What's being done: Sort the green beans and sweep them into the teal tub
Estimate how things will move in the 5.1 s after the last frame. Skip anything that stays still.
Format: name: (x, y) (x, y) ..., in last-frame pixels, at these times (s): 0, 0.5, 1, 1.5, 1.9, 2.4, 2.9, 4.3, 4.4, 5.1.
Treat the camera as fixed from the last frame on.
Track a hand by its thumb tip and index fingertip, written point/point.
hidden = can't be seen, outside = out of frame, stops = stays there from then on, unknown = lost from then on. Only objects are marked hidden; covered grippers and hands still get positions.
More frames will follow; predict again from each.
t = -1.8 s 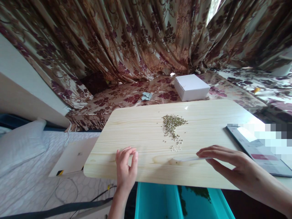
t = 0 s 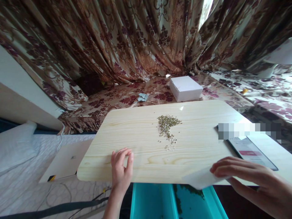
white plastic scraper card: (205, 178) (194, 142) (194, 145) (205, 150) (200, 153) (198, 153) (195, 153) (193, 156) (193, 158) (195, 157)
right hand: (223, 172)/(213, 174) (206, 144)/(197, 142) (205, 147)/(197, 144) (212, 144)/(208, 139) (206, 144)/(202, 141) (205, 145)/(201, 142) (200, 145)/(196, 142) (196, 147)/(192, 143) (196, 149)/(192, 145) (199, 150)/(195, 145)

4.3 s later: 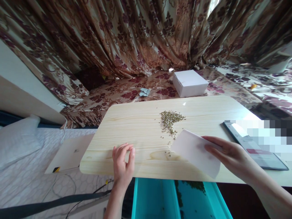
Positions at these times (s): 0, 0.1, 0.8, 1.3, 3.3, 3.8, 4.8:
white plastic scraper card: (197, 153) (197, 156) (199, 154) (195, 148) (200, 181) (196, 142) (209, 151)
right hand: (202, 144)/(197, 140) (202, 147)/(197, 142) (205, 147)/(200, 141) (202, 143)/(197, 138) (217, 172)/(209, 177) (209, 143)/(199, 141) (221, 147)/(218, 143)

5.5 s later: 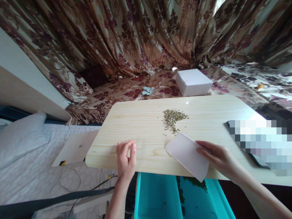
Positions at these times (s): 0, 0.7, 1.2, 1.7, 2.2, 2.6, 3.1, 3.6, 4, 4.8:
white plastic scraper card: (189, 156) (198, 149) (198, 134) (195, 135) (197, 138) (197, 139) (198, 143) (197, 141) (202, 145) (198, 143)
right hand: (195, 147)/(191, 146) (208, 146)/(203, 140) (208, 131)/(203, 127) (205, 132)/(196, 128) (211, 138)/(200, 134) (212, 141)/(200, 137) (212, 143)/(201, 141) (211, 141)/(201, 139) (220, 145)/(208, 143) (212, 143)/(201, 141)

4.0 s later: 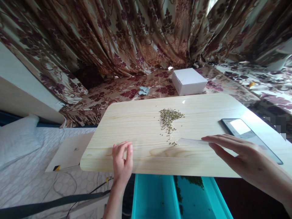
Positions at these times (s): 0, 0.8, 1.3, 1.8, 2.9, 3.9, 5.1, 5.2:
white plastic scraper card: (197, 144) (194, 142) (194, 143) (195, 144) (194, 147) (196, 149) (197, 149) (200, 151)
right hand: (214, 143)/(203, 141) (207, 142)/(196, 140) (208, 143)/(197, 140) (209, 145)/(198, 143) (208, 149)/(197, 147) (209, 149)/(197, 147) (211, 149)/(199, 147) (214, 150)/(202, 148)

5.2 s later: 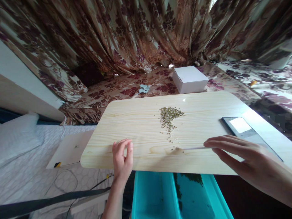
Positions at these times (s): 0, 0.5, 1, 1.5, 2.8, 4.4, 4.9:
white plastic scraper card: (201, 148) (196, 146) (201, 141) (200, 147) (195, 145) hidden (202, 149)
right hand: (215, 147)/(203, 146) (212, 145)/(200, 145) (216, 141)/(203, 141) (214, 144)/(202, 145) (208, 141)/(197, 142) unknown

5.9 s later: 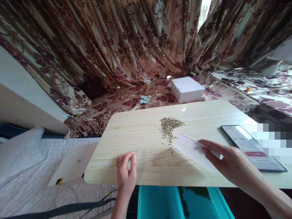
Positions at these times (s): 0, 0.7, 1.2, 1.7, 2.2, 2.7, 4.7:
white plastic scraper card: (196, 151) (196, 152) (191, 150) (188, 150) (184, 150) (185, 157) (210, 151)
right hand: (204, 146)/(196, 143) (204, 147)/(195, 144) (199, 146)/(190, 143) (196, 146)/(187, 144) (193, 147)/(184, 146) (195, 152)/(185, 153) (213, 142)/(214, 145)

